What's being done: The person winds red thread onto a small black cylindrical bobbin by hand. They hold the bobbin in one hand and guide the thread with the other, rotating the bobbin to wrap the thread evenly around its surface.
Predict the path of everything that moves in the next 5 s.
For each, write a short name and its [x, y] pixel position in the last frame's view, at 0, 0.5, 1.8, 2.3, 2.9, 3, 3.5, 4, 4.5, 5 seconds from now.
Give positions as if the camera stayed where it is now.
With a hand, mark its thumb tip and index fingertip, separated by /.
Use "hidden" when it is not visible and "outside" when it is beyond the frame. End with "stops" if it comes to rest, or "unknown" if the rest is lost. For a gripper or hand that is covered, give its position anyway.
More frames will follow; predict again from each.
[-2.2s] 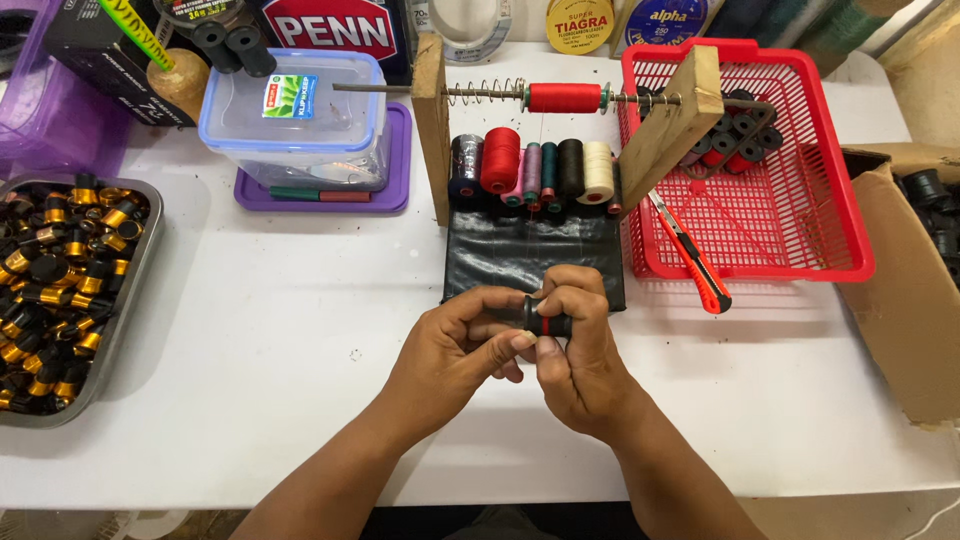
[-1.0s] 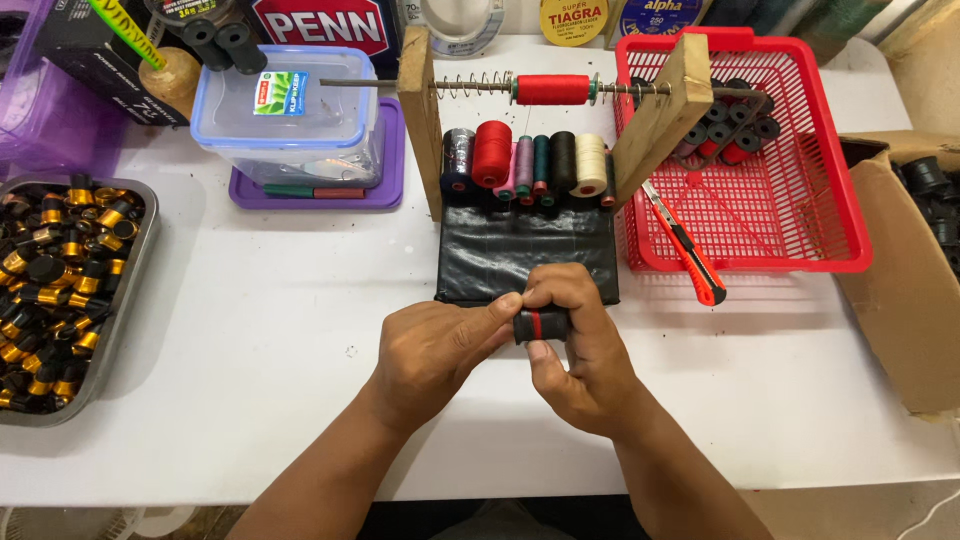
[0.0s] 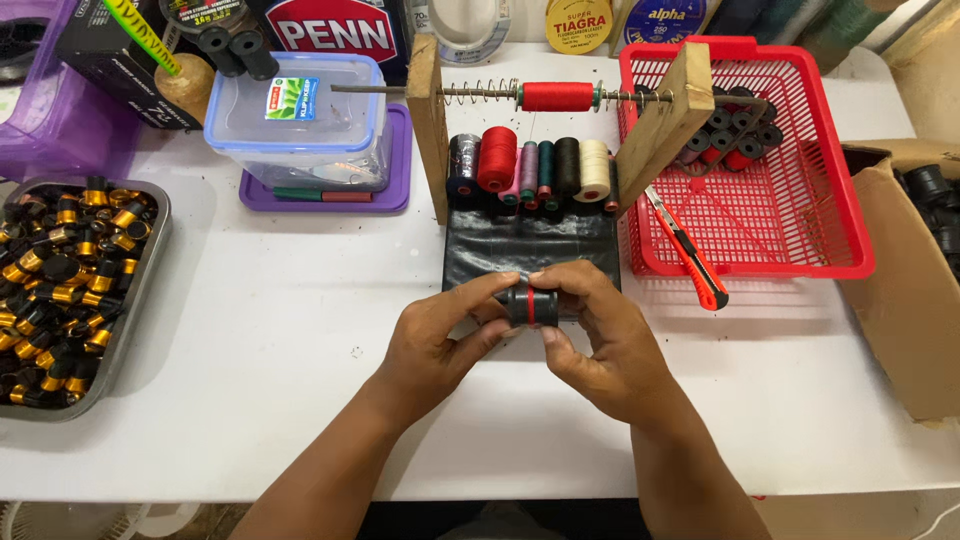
small black bobbin with red thread bands: [531, 306] [557, 271] [519, 343] [652, 346] [603, 255] [572, 268] [539, 312] [552, 345] [653, 272] [620, 253]
left hand: [511, 326]/[513, 275] [528, 316]/[534, 305] [489, 308]/[486, 301] [515, 334]/[518, 294] [519, 369]/[513, 375] [498, 355]/[494, 365] [487, 235]/[487, 235] [512, 262]/[514, 263] [554, 332]/[561, 314] [535, 401]/[539, 390]
right hand: [551, 332]/[537, 276] [579, 269]/[556, 257] [533, 359]/[522, 323] [698, 357]/[662, 317] [621, 254]/[621, 248] [586, 268]/[590, 257] [554, 328]/[550, 293] [566, 364]/[559, 318] [679, 277]/[672, 251] [641, 245]/[644, 244]

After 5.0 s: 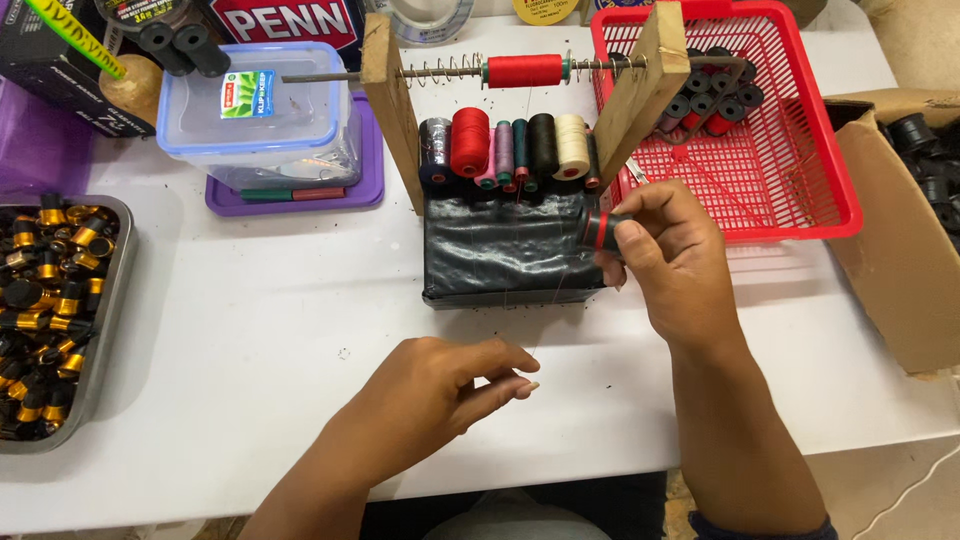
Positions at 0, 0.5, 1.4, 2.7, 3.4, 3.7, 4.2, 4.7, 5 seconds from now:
small black bobbin with red thread bands: [603, 231] [530, 289] [556, 354] [570, 234] [512, 304] [520, 323] [577, 374] [602, 236] [565, 251]
left hand: [525, 390]/[528, 379] [431, 313]/[444, 310] [447, 264]/[448, 269] [514, 342]/[522, 332] [451, 280]/[454, 278] [451, 273]/[455, 275] [488, 307]/[490, 272] [522, 394]/[541, 349] [506, 379]/[511, 381]
right hand: [623, 221]/[626, 220] [540, 291]/[543, 277] [571, 363]/[551, 323] [583, 239]/[584, 215] [531, 313]/[517, 289] [533, 337]/[519, 302] [598, 383]/[581, 347] [619, 239]/[622, 218] [579, 257]/[583, 235]

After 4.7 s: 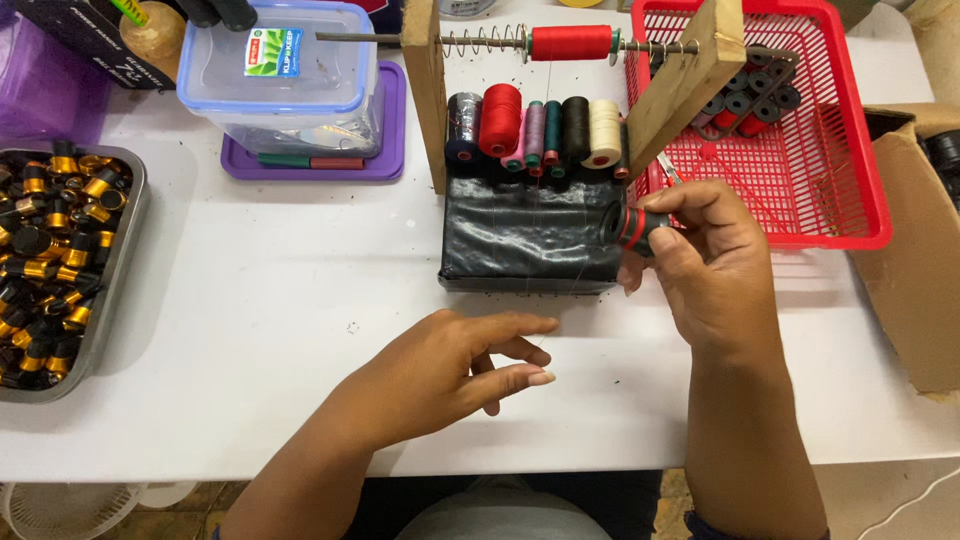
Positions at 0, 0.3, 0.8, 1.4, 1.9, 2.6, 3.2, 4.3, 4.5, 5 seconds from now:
small black bobbin with red thread bands: [634, 226] [593, 239] [542, 302] [552, 323] [646, 259] [553, 276] [538, 315] [640, 224] [632, 220] [555, 270]
left hand: [543, 380]/[563, 336] [528, 363]/[532, 366] [482, 278]/[482, 277] [488, 258]/[494, 254] [548, 334]/[558, 285] [508, 317]/[513, 312] [490, 258]/[492, 258] [534, 396]/[538, 318] [529, 391]/[546, 346] [484, 330]/[493, 335]
right hand: [652, 231]/[657, 209] [606, 246]/[613, 224] [553, 313]/[551, 288] [568, 335]/[557, 302] [680, 272]/[669, 238] [565, 287]/[564, 257] [549, 330]/[541, 299] [659, 230]/[661, 207] [653, 224]/[654, 200] [563, 281]/[567, 258]

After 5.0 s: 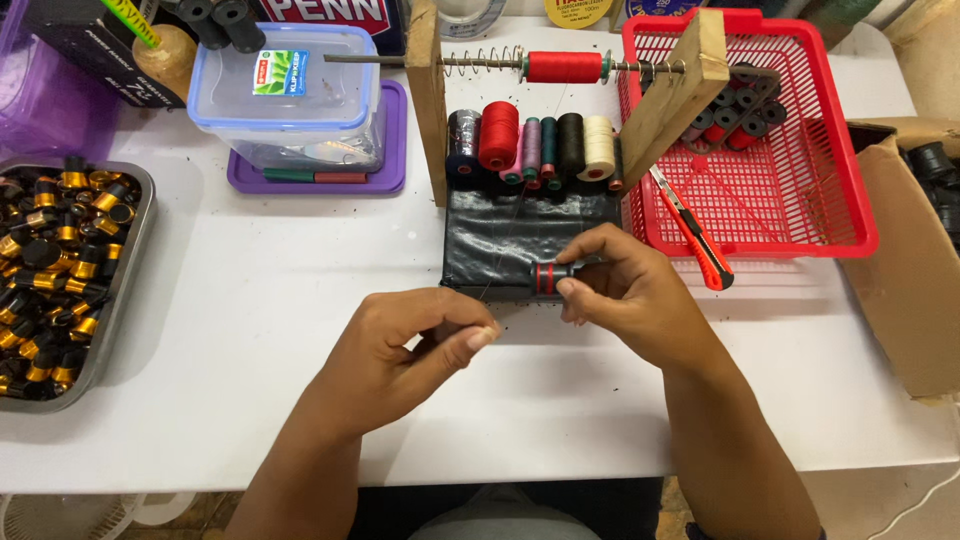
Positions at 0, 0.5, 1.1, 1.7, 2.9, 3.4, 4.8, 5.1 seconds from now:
small black bobbin with red thread bands: [552, 279] [529, 336] [594, 353] [662, 228] [536, 325] [610, 365] [686, 218] [643, 215]
left hand: [483, 336]/[492, 341] [456, 263]/[468, 272] [485, 260]/[492, 269] [537, 359]/[551, 307] [473, 252]/[479, 256] [501, 271]/[490, 283] [535, 321]/[538, 320] [542, 341]/[541, 346]
right hand: [560, 290]/[563, 267] [542, 346]/[531, 317] [621, 363]/[603, 327] [696, 234]/[689, 215] [550, 340]/[537, 307] [642, 369]/[617, 333] [730, 219]/[712, 203] [668, 212]/[662, 203]

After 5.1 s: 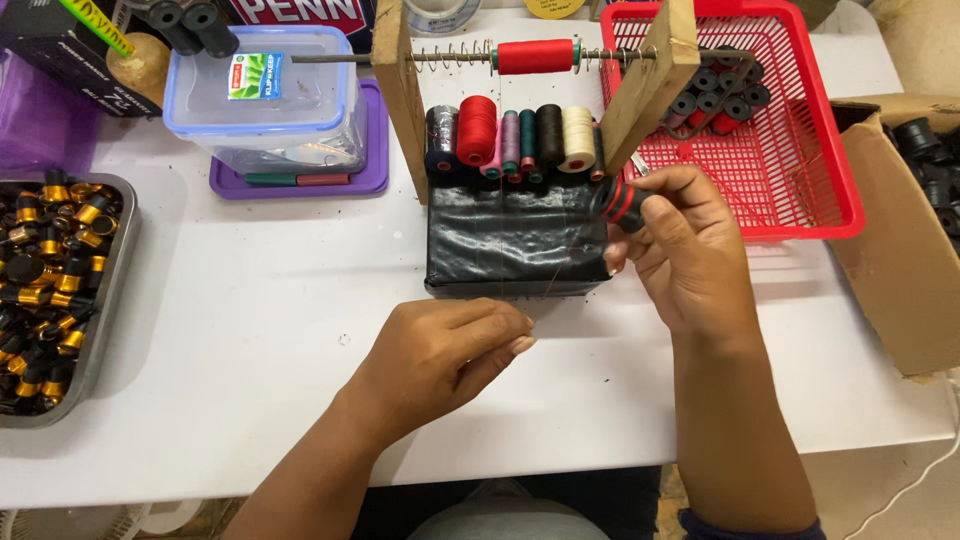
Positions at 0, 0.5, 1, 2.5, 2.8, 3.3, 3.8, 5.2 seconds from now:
small black bobbin with red thread bands: [624, 204] [538, 256] [510, 323] [544, 255] [525, 279] [510, 304] [512, 311] [538, 326]
left hand: [523, 335]/[523, 340] [472, 322]/[482, 320] [436, 248]/[450, 258] [486, 329]/[492, 339] [455, 293]/[462, 298] [452, 273]/[459, 276] [453, 260]/[462, 261] [478, 268]/[486, 273]
right hand: [648, 200]/[642, 191] [550, 257]/[555, 244] [523, 339]/[514, 310] [555, 261]/[560, 240] [534, 292]/[536, 264] [523, 321]/[522, 293] [525, 327]/[516, 294] [557, 332]/[543, 305]

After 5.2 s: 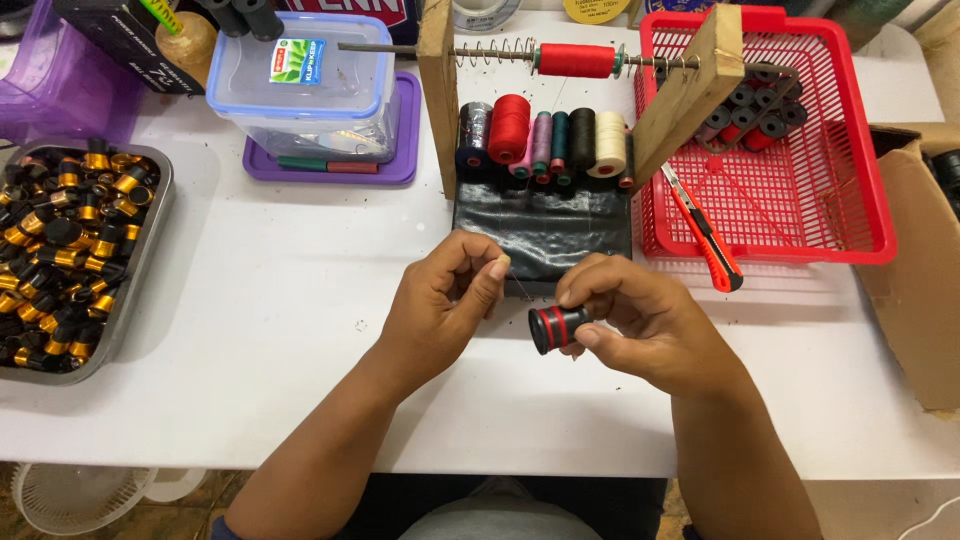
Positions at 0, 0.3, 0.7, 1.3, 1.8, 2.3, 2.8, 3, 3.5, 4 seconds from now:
small black bobbin with red thread bands: [558, 327] [587, 306] [577, 264] [562, 257] [560, 265] [567, 271] [565, 285] [580, 273] [582, 258] [597, 267]
left hand: [502, 265]/[509, 271] [518, 277]/[522, 282] [533, 290]/[543, 266] [528, 281]/[542, 261] [536, 273]/[557, 268] [541, 276]/[557, 279] [541, 284]/[556, 286] [534, 285]/[558, 287] [541, 303]/[546, 264] [557, 333]/[572, 275]
right hand: [577, 334]/[564, 306] [619, 298]/[597, 278] [607, 246]/[587, 240] [570, 271]/[569, 227] [556, 282]/[546, 241] [557, 281]/[550, 247] [549, 301]/[548, 260] [561, 288]/[565, 247] [569, 268]/[575, 232] [589, 279]/[587, 255]

